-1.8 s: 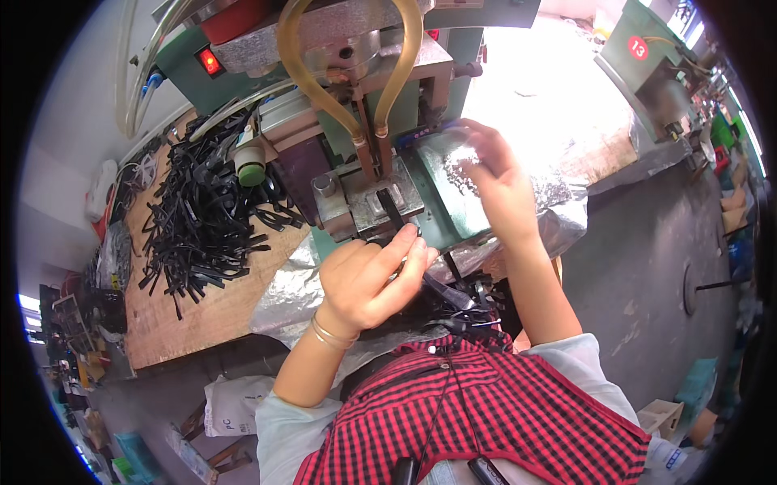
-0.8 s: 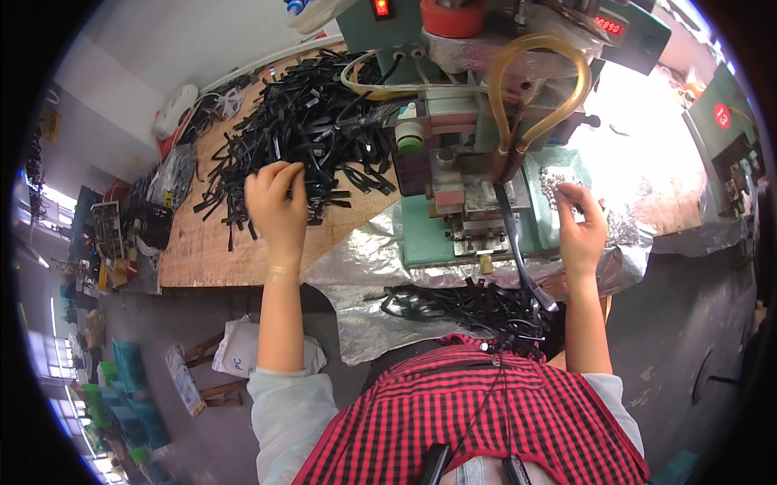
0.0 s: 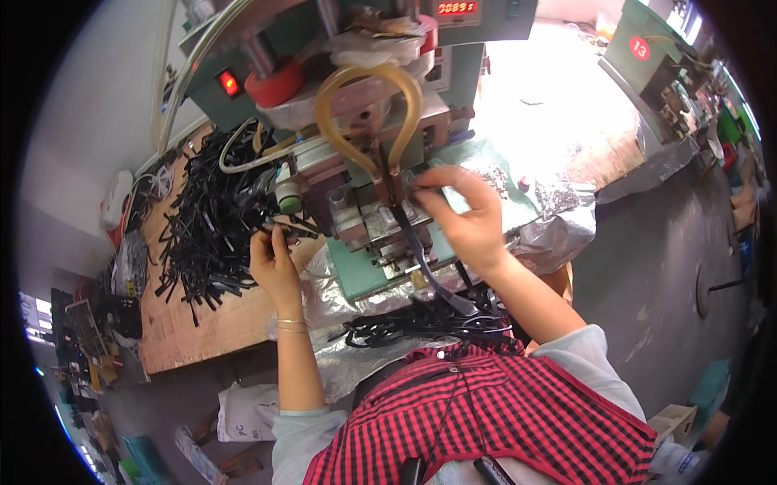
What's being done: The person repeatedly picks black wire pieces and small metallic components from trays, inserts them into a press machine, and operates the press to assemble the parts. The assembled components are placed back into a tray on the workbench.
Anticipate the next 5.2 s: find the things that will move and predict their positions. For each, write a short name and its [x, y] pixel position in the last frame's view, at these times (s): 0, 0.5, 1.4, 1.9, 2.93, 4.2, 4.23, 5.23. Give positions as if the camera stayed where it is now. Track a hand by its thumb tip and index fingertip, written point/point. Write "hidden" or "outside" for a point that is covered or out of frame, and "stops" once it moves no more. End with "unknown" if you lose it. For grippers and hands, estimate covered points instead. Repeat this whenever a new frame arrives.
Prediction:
black plastic strip: [267, 230] [348, 296] [431, 268] [427, 265] [427, 265] hidden hidden hidden
black plastic strip: hidden hidden hidden hidden [273, 236] [429, 264] stops
left hand: [276, 230]/[280, 236] [362, 284]/[351, 277] [428, 281]/[430, 265] [236, 240]/[240, 228] [272, 236]/[277, 235] [226, 281]/[218, 271] [235, 265]/[230, 255] [288, 242]/[298, 242]
right hand: [422, 198]/[420, 183] [411, 216]/[416, 164] [487, 202]/[493, 201] [482, 189]/[481, 182] [406, 200]/[416, 160] [503, 199]/[502, 190] [499, 197]/[498, 189] [415, 195]/[418, 170]

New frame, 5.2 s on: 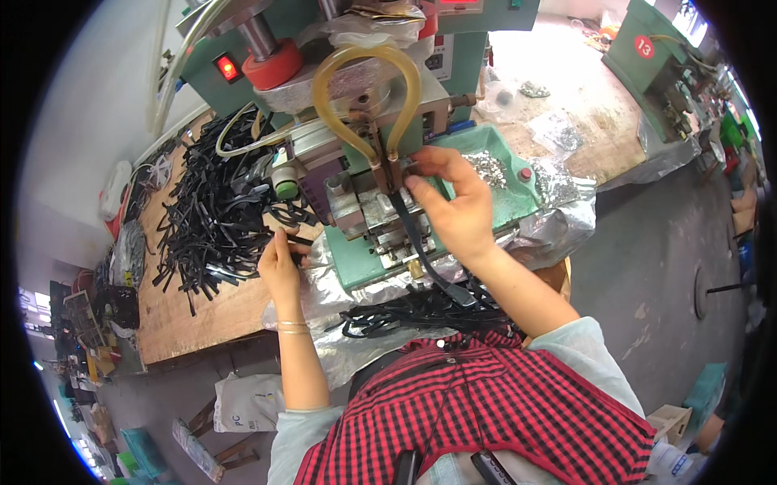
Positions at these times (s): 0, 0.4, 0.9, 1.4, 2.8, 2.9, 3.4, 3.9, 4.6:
black plastic strip: [287, 242] [272, 268] [427, 253] [433, 251] [433, 251] hidden hidden hidden hidden
black plastic strip: hidden hidden hidden hidden hidden [246, 205] [245, 244] [337, 276] [431, 250]
left hand: [283, 229]/[294, 230] [306, 250]/[303, 243] [429, 245]/[428, 242] [292, 260]/[286, 250] [230, 203]/[227, 198] [242, 208]/[241, 201] [217, 234]/[233, 218] [356, 232]/[352, 227] [427, 259]/[429, 244]
right hand: [412, 181]/[415, 156] [400, 195]/[410, 144] [496, 187]/[497, 174] [498, 191]/[500, 187] [502, 195]/[502, 188] [503, 196]/[501, 189] [397, 187]/[410, 157] [424, 203]/[422, 152] [477, 190]/[484, 188]

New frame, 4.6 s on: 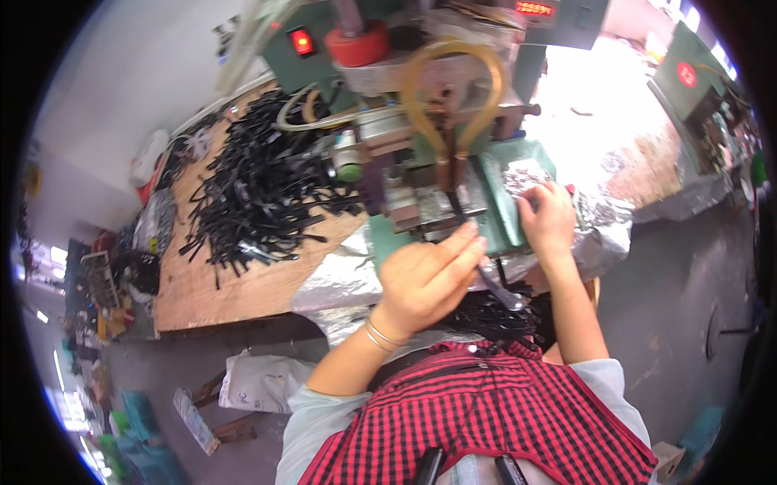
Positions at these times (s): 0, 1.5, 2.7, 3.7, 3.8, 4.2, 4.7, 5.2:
black plastic strip: hidden [300, 232] [474, 257] [466, 257] [466, 257] [466, 257] hidden hidden
black plastic strip: hidden hidden hidden hidden [307, 217] [317, 208] [370, 206] [475, 255]
left hand: [471, 263]/[478, 248] [309, 218]/[308, 221] [453, 278]/[460, 263] [295, 225]/[292, 218] [306, 221]/[302, 215] [303, 201]/[316, 203] [383, 204]/[381, 192] [473, 245]/[480, 239]
right hand: [520, 201]/[528, 200] [462, 188]/[470, 158] [519, 201]/[524, 199] [536, 197]/[539, 191] [546, 195]/[546, 187] [487, 181]/[485, 167] [458, 210]/[475, 151] [542, 206]/[544, 195]

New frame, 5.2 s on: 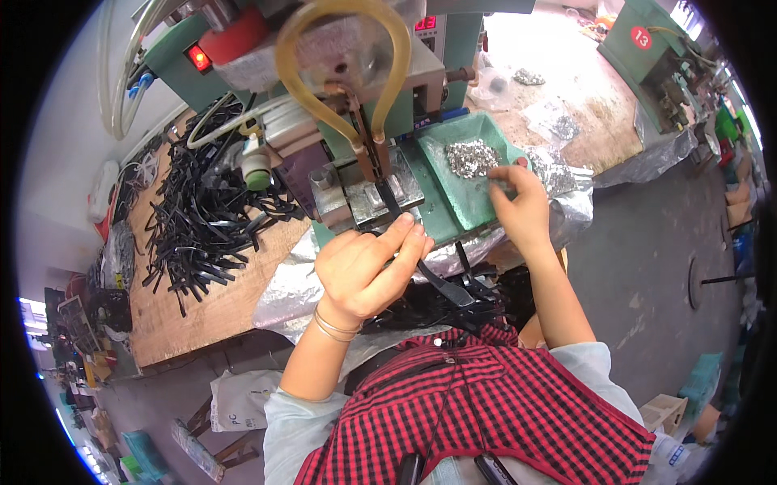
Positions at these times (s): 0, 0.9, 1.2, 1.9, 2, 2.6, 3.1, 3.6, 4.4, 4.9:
black plastic strip: hidden hidden hidden [242, 240] [207, 218] [414, 248] [417, 247] [417, 247] [417, 247] hidden
left hand: [417, 239]/[421, 233] [268, 198]/[264, 189] [243, 206]/[235, 197] [231, 233]/[234, 226] [240, 205]/[241, 195] [422, 243]/[423, 240] [218, 208]/[216, 201] [108, 52]/[119, 47] [250, 195]/[244, 198] [351, 266]/[346, 266]
right hand: [493, 185]/[494, 173] [494, 158]/[491, 148] [513, 182]/[511, 172] [395, 181]/[409, 135] [391, 185]/[404, 132] [504, 165]/[496, 153] [483, 186]/[488, 182] [487, 178]/[484, 170] [426, 177]/[424, 160] [392, 198]/[397, 135]

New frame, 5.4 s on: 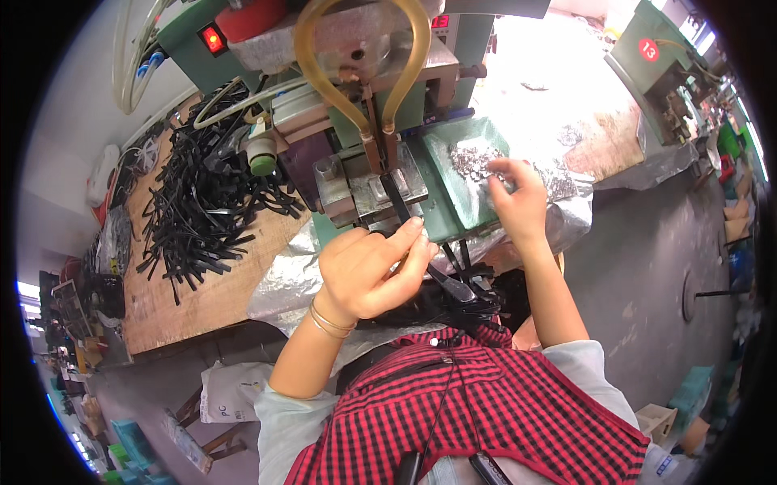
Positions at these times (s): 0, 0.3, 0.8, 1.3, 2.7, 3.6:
black plastic strip: hidden hidden hidden [246, 226] [409, 247] [414, 241]
left hand: [426, 248]/[427, 248] [422, 262]/[424, 247] [231, 198]/[226, 193] [233, 206]/[232, 195] [416, 245]/[424, 238] [215, 223]/[209, 232]
right hand: [494, 177]/[496, 164] [480, 181]/[488, 179] [478, 172]/[478, 163] [529, 207]/[529, 200] [484, 189]/[488, 184] [482, 176]/[480, 166]

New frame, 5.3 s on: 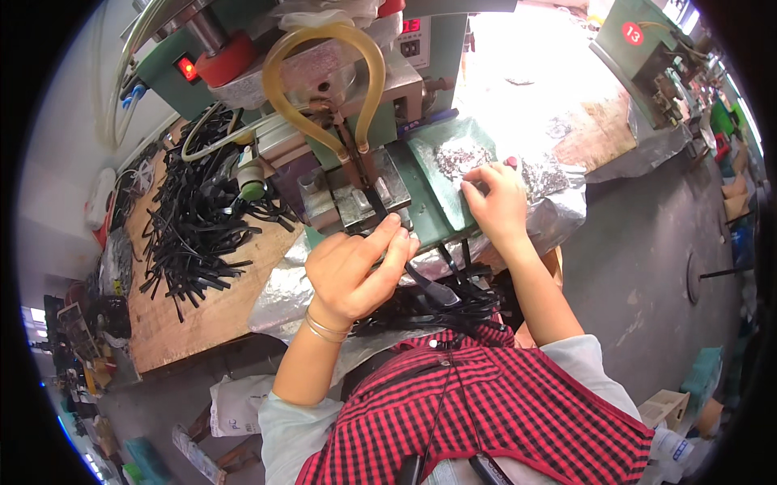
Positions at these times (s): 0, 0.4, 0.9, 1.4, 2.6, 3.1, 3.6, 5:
black plastic strip: hidden hidden hidden [241, 235] [398, 249] [407, 253] [407, 253] hidden
black plastic strip: hidden hidden hidden hidden hidden hidden [232, 235] [401, 251]
left hand: [400, 241]/[405, 236] [267, 281]/[252, 269] [237, 215]/[234, 206] [232, 221]/[241, 216] [415, 254]/[411, 248] [199, 272]/[194, 265] [236, 221]/[230, 222] [413, 258]/[418, 254]
right hand: [465, 182]/[469, 177] [473, 181]/[478, 177] [492, 185]/[489, 178] [445, 186]/[440, 177] [460, 182]/[465, 177] [476, 176]/[479, 170] [514, 198]/[514, 190] [493, 164]/[498, 140]

